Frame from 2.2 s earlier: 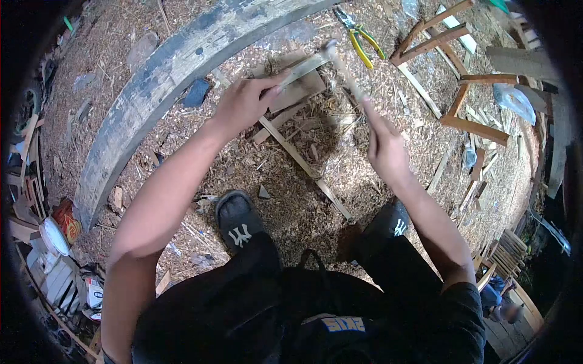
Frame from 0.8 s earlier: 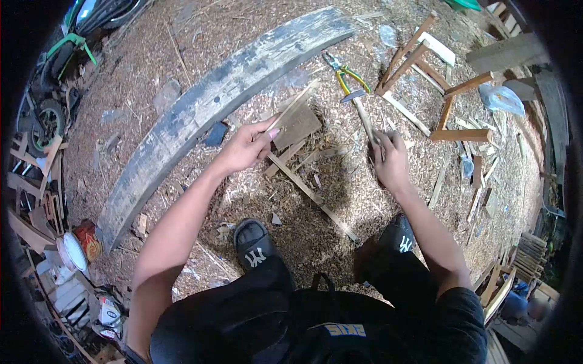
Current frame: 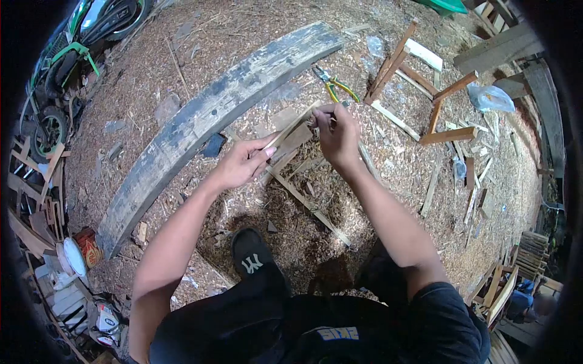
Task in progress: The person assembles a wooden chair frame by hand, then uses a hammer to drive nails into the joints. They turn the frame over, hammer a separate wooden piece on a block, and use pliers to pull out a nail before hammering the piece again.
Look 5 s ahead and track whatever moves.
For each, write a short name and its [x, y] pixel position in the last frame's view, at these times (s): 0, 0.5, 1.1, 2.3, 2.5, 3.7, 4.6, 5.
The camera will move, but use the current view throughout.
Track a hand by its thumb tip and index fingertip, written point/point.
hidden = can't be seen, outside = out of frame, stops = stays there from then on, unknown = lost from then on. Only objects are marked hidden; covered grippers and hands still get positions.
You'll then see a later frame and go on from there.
short pale wooden slat: [287, 131] [268, 124] [254, 110] [259, 122] [256, 125] [262, 133] [238, 117] [238, 118]
green and yellow pliers: [333, 86] [332, 82] [358, 80] [306, 98] [303, 102] [310, 112] [301, 97] [294, 60]
left hand: [272, 152]/[279, 137] [255, 142]/[260, 130] [241, 131]/[247, 119] [249, 131]/[260, 122] [247, 133]/[259, 127] [255, 141]/[263, 130] [231, 131]/[237, 120] [230, 132]/[237, 128]
right hand: [314, 114]/[317, 114] [334, 94]/[338, 88] [350, 89]/[354, 101] [306, 118]/[309, 108] [308, 124]/[308, 110] [308, 122]/[321, 115] [289, 108]/[298, 116] [292, 73]/[310, 54]

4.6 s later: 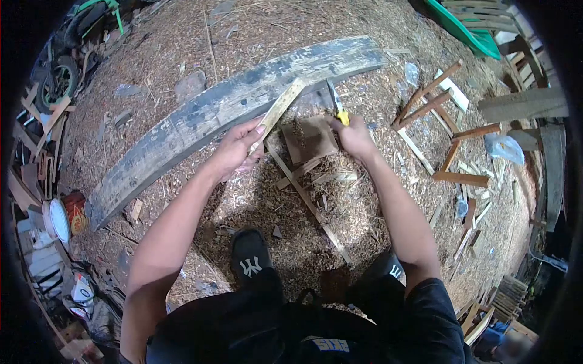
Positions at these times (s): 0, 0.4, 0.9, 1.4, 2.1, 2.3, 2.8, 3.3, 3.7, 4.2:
short pale wooden slat: [273, 115] [272, 115] [262, 114] [257, 112] [248, 107] [249, 109] [270, 135] [273, 135] [291, 135] [291, 136]
wooden-handled hammer: [381, 172] [381, 172] [381, 172] [381, 172] [381, 172] [381, 172] [385, 172] [384, 187] [370, 178] [364, 161]
green and yellow pliers: [341, 111] [338, 70] [348, 84] [364, 113] stops
left hand: [264, 128]/[269, 118] [262, 129]/[268, 125] [255, 121]/[264, 123] [248, 111]/[267, 114] [251, 106]/[251, 106] [253, 107]/[251, 105] [278, 131]/[276, 134] [274, 139]/[271, 127] [279, 146]/[295, 132] [281, 145]/[291, 132]
right hand: [325, 119]/[331, 128] [333, 82]/[353, 67] [346, 88]/[350, 82] [363, 121]/[366, 117] [378, 126]/[381, 118] [377, 139]/[385, 130] [381, 162]/[386, 159] [380, 185]/[377, 176] [365, 176]/[364, 163] [365, 156]/[362, 144]

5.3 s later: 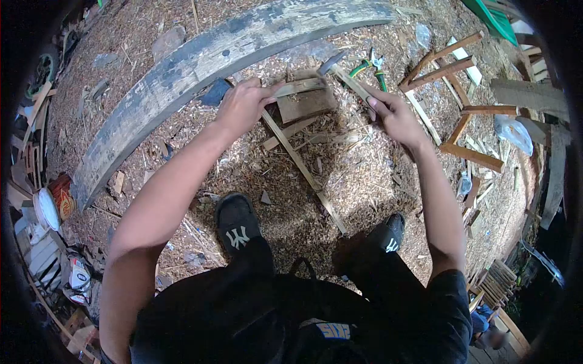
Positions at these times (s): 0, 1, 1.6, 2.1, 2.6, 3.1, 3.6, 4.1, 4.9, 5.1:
short pale wooden slat: [281, 90] [282, 90] [282, 105] [286, 106] [295, 88] stops
wooden-handled hammer: [371, 100] [366, 79] [333, 130] [328, 132] [374, 125] [379, 116] [377, 120] [373, 123] [380, 124] [367, 139]
left hand: [268, 102]/[282, 86] [264, 97]/[279, 82] [283, 114]/[280, 102] [286, 116]/[288, 97] [290, 98]/[294, 86] [290, 97]/[299, 85] stops
right hand: [370, 100]/[361, 86] [372, 72]/[357, 64] [336, 148]/[330, 123] [329, 150]/[325, 120] [372, 127]/[375, 104] [377, 127]/[373, 106] [379, 128]/[375, 105] [377, 128]/[372, 104] [381, 131]/[381, 107] [367, 143]/[367, 121]

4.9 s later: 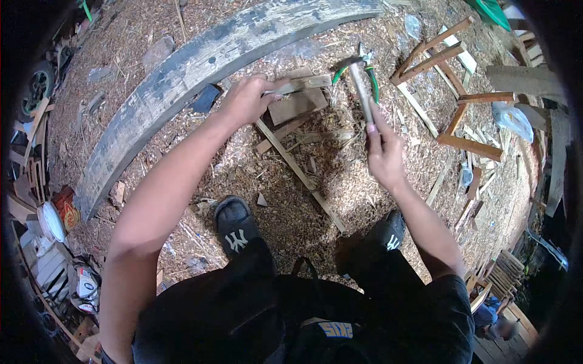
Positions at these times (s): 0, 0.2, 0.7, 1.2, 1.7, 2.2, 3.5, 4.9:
wooden-handled hammer: [370, 119] [358, 135] [356, 126] [350, 130] [339, 130] [356, 118] [363, 120] [336, 135]
left hand: [277, 100]/[288, 85] [277, 99]/[286, 84] [290, 110]/[292, 95] [290, 109]/[291, 92] [288, 106]/[287, 90] [288, 107]/[288, 93] [286, 110]/[284, 94] [291, 110]/[287, 95]
right hand: [372, 126]/[370, 102] [359, 139]/[358, 117] [354, 125]/[354, 104] [348, 127]/[346, 107] [336, 127]/[329, 109] [360, 111]/[359, 94] [362, 112]/[356, 95] [339, 126]/[340, 108]

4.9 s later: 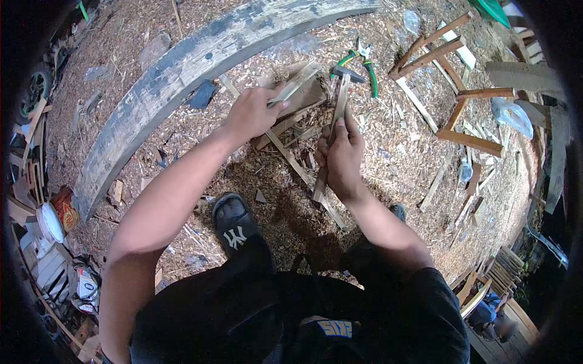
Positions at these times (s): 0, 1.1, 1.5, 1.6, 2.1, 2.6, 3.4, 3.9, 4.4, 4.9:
wooden-handled hammer: [334, 130] [310, 127] [327, 124] [321, 124] [329, 124] [330, 123] [307, 127] [318, 125] [314, 119] [313, 120]
right hand: [337, 121]/[338, 103] [318, 114]/[316, 99] [333, 111]/[338, 95] [327, 110]/[329, 96] [333, 111]/[335, 96] [336, 109]/[340, 92] [314, 111]/[319, 95] [328, 112]/[338, 99] [312, 108]/[319, 91] [314, 109]/[320, 92]

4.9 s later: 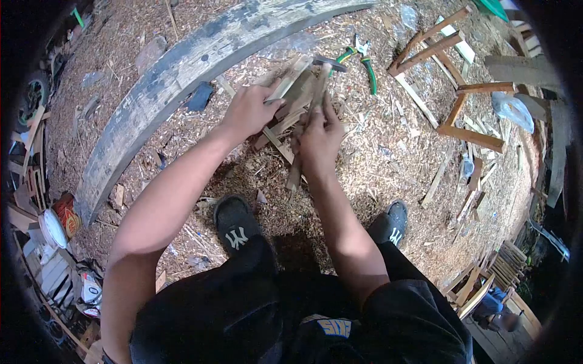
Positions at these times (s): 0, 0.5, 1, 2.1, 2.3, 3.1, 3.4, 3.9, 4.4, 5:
wooden-handled hammer: [312, 119] [310, 120] [315, 121] [311, 121] [322, 120] [293, 117] [362, 107] [368, 104] [373, 96] [364, 101]
left hand: [282, 103]/[278, 87] [283, 101]/[280, 90] [282, 101]/[279, 87] [282, 99]/[277, 82] [280, 102]/[274, 88] [279, 99]/[277, 81] [276, 96]/[284, 84] [275, 89]/[288, 77] stops
right hand: [313, 108]/[318, 90] [314, 108]/[319, 92] [315, 108]/[319, 91] [324, 104]/[333, 89] [330, 106]/[341, 92] [292, 104]/[293, 86] [364, 101]/[371, 84] [367, 116]/[363, 89] [372, 108]/[368, 83] [366, 108]/[357, 86]

